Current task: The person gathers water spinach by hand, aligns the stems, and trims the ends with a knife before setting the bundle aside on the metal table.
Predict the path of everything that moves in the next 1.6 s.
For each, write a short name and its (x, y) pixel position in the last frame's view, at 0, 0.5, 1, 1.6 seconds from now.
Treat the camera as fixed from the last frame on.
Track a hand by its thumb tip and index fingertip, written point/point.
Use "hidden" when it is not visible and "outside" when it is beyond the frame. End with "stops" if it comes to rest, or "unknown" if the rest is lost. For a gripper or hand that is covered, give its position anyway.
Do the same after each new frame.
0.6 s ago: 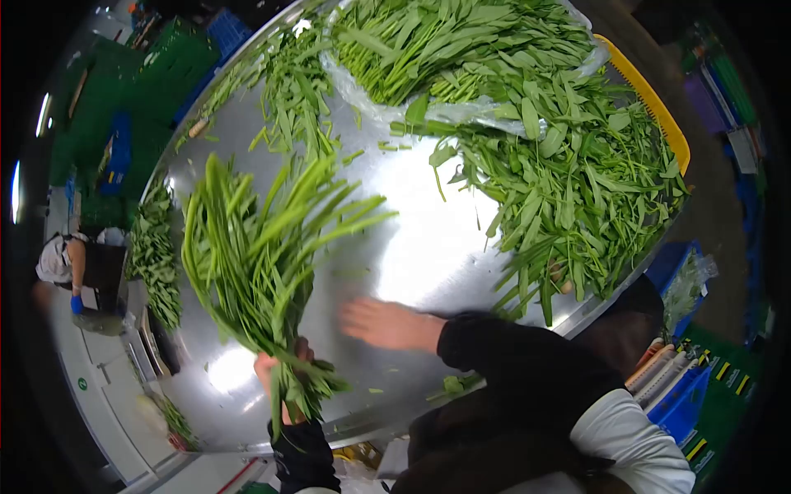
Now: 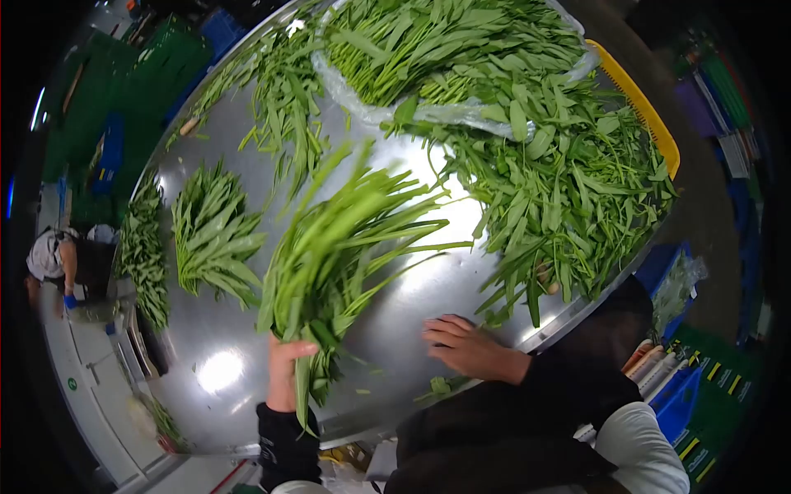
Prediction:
bunch of long-stemmed water spinach: (331, 257) (363, 294) (341, 298) (341, 298)
left hand: (307, 345)/(304, 306) (322, 351)/(302, 291) (378, 398)/(374, 379) (395, 323)/(374, 292)
right hand: (447, 350)/(438, 347) (478, 329)/(468, 323) (456, 312)/(449, 305) (455, 302)/(466, 302)

